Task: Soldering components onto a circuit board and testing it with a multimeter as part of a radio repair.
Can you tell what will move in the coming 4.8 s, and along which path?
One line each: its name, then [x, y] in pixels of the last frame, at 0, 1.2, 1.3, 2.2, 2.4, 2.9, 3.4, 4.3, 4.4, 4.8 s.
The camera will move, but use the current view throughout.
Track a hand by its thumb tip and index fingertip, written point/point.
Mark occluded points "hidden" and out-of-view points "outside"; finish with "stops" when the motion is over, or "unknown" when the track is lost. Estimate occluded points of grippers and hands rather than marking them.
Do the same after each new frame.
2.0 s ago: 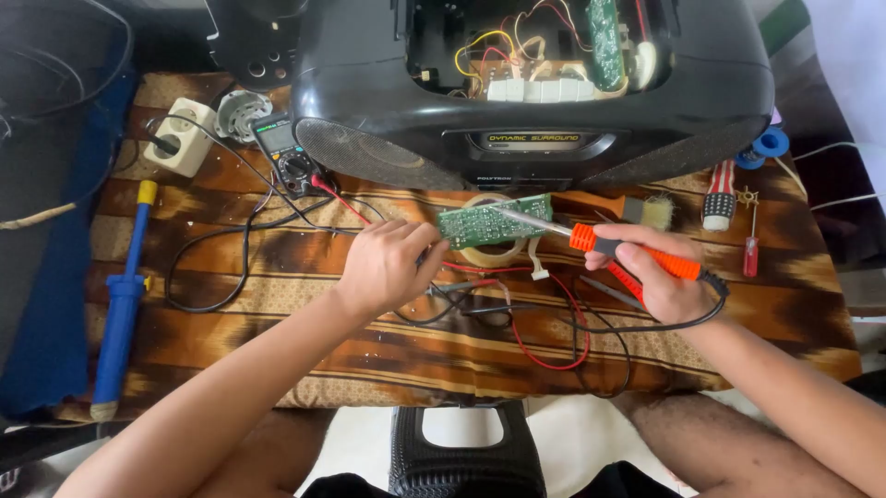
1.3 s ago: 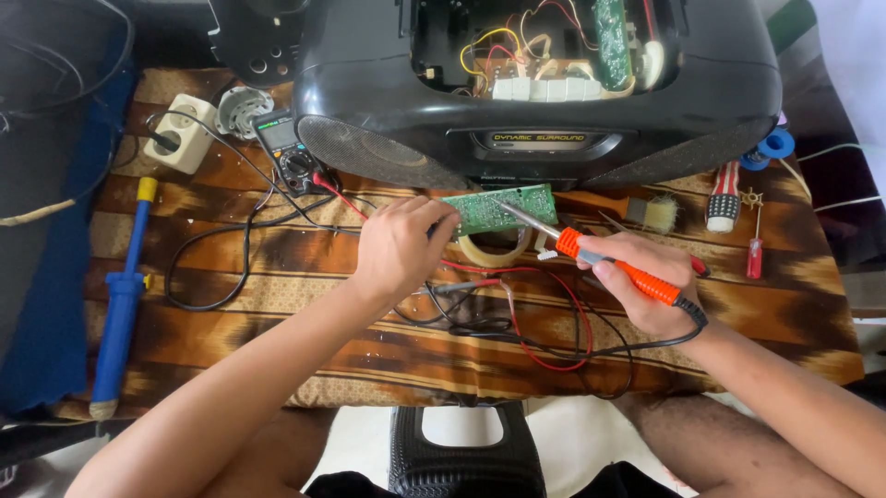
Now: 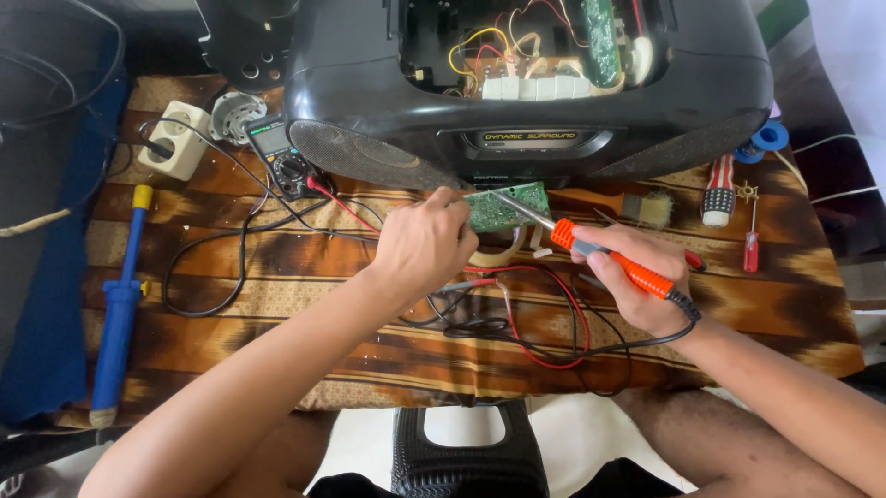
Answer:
orange soldering iron: [579, 242] [569, 248] [570, 248] [565, 250] [568, 249] [572, 247] [568, 249] [557, 259] [557, 259] [563, 254]
right hand: [591, 248]/[573, 234] [577, 260]/[561, 243] [578, 262]/[560, 243] [581, 265]/[564, 241] [585, 262]/[567, 239] [591, 258]/[570, 236] [584, 261]/[566, 238] [572, 278]/[554, 252] [568, 283]/[551, 256] [576, 276]/[559, 249]

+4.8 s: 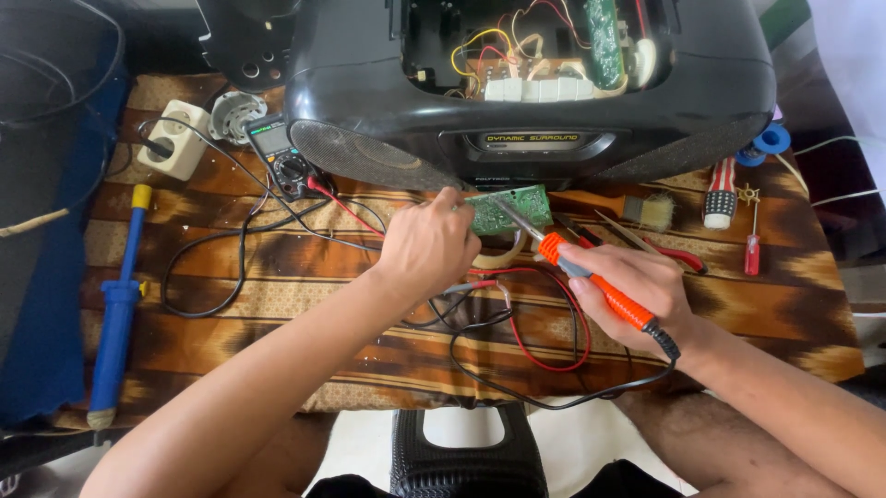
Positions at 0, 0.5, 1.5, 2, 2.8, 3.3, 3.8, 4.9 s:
right hand: [579, 279]/[562, 252] [575, 283]/[556, 261] [587, 278]/[567, 251] [581, 272]/[560, 251] [586, 270]/[563, 247] [579, 277]/[558, 253] [562, 299]/[544, 274] [589, 266]/[566, 243]

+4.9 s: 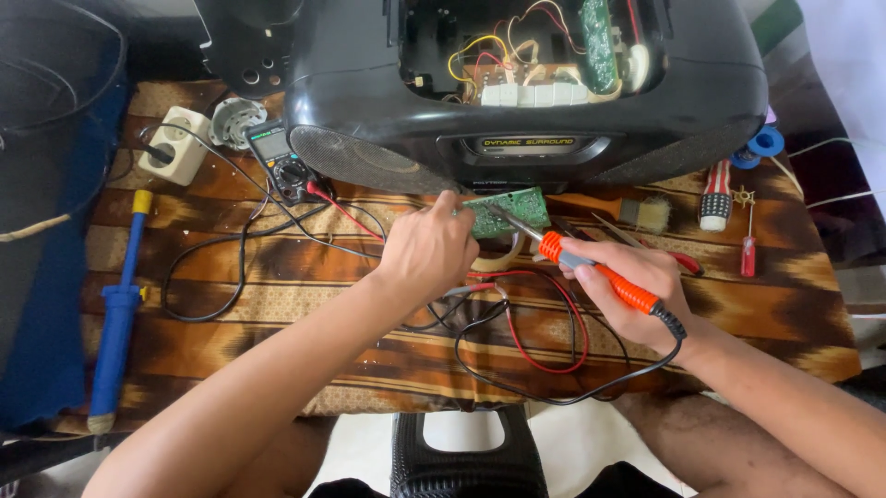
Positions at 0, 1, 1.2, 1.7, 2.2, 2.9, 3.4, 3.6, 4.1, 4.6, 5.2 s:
orange soldering iron: [568, 255] [570, 255] [574, 253] [597, 249] [470, 273] outside outside outside [233, 170] [228, 190] [228, 190]
green circuit board: [503, 212] [503, 213] [502, 213] [489, 236] [489, 236] [489, 236] [489, 236] [489, 236] [489, 236] [489, 236] [502, 225]
left hand: [466, 242]/[462, 231] [467, 246]/[464, 235] [465, 248]/[460, 241] [377, 257]/[367, 261] [443, 319]/[455, 288] outside outside [92, 142]/[85, 156] [234, 202]/[211, 192] [293, 201]/[278, 178] [470, 230]/[475, 213]
right hand: [584, 268]/[562, 246] [589, 265]/[568, 245] [595, 264]/[574, 242] [618, 280]/[605, 233] [477, 322]/[464, 282] [427, 358]/[419, 348] outside outside outside unknown

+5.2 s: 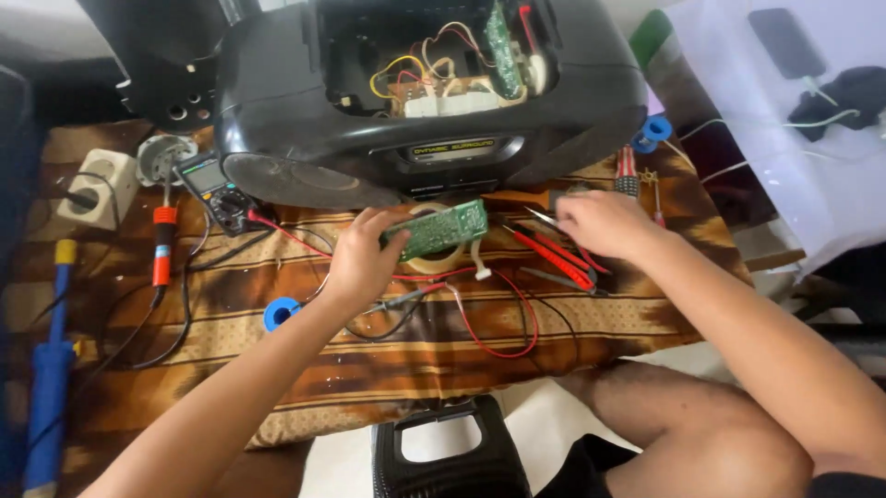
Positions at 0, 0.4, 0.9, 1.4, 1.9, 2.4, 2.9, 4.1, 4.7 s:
red utility knife: [556, 260] [555, 263] [515, 214] [466, 222] [459, 223] [464, 221] [464, 214] [468, 208] [469, 206]
right hand: [559, 227]/[563, 230] [536, 243]/[547, 240] [515, 234]/[503, 207] [483, 239]/[450, 212] [484, 236]/[447, 212] [489, 228]/[452, 207] [493, 220]/[457, 205] [494, 214]/[461, 199] [494, 210]/[460, 197]

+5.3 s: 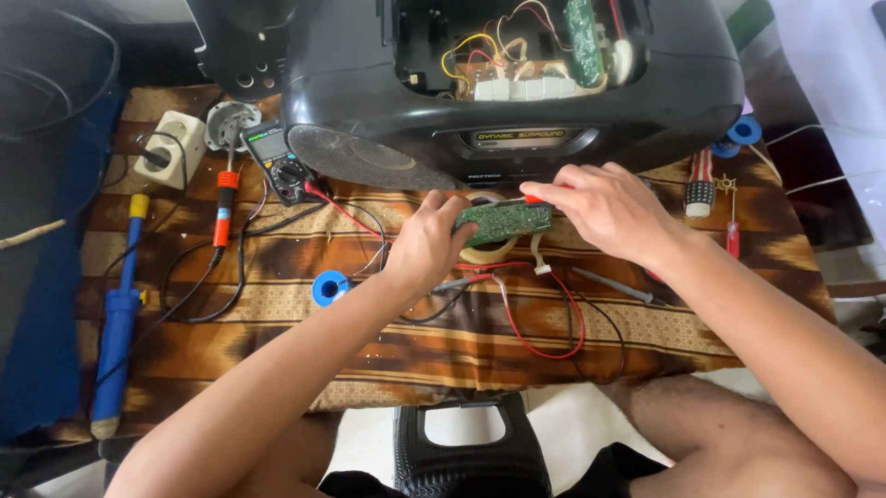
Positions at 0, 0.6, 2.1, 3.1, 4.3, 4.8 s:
red utility knife: [536, 198] [551, 191] [551, 197] [526, 230] [547, 291] [547, 298]
right hand: [559, 200]/[527, 188] [557, 198]/[523, 190] [559, 205]/[520, 196] [539, 247]/[511, 211] [521, 269]/[495, 224] [522, 273]/[495, 226]

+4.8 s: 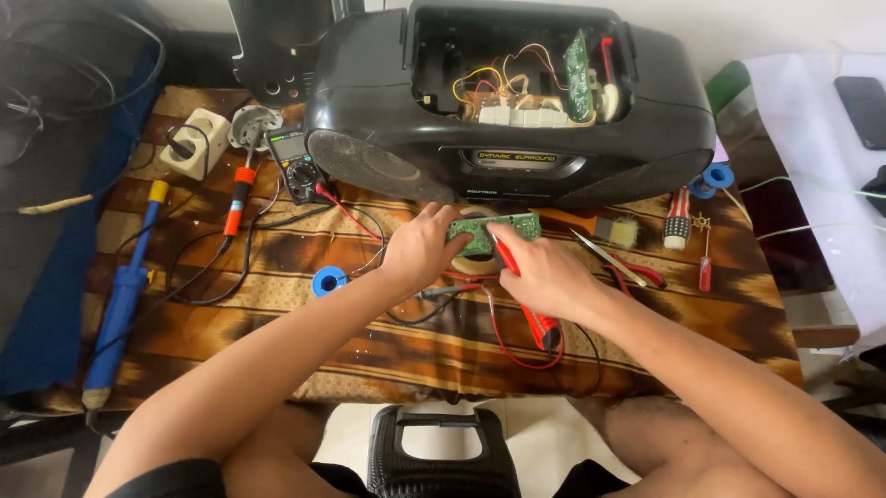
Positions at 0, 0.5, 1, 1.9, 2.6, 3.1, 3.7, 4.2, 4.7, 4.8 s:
left hand: [469, 240]/[457, 224] [469, 240]/[459, 222] [469, 240]/[459, 222] [469, 252]/[460, 226] [469, 253]/[460, 226] [470, 253]/[460, 226] [468, 253]/[458, 227] [468, 252]/[457, 226] [467, 264]/[460, 224] [468, 263]/[461, 223]

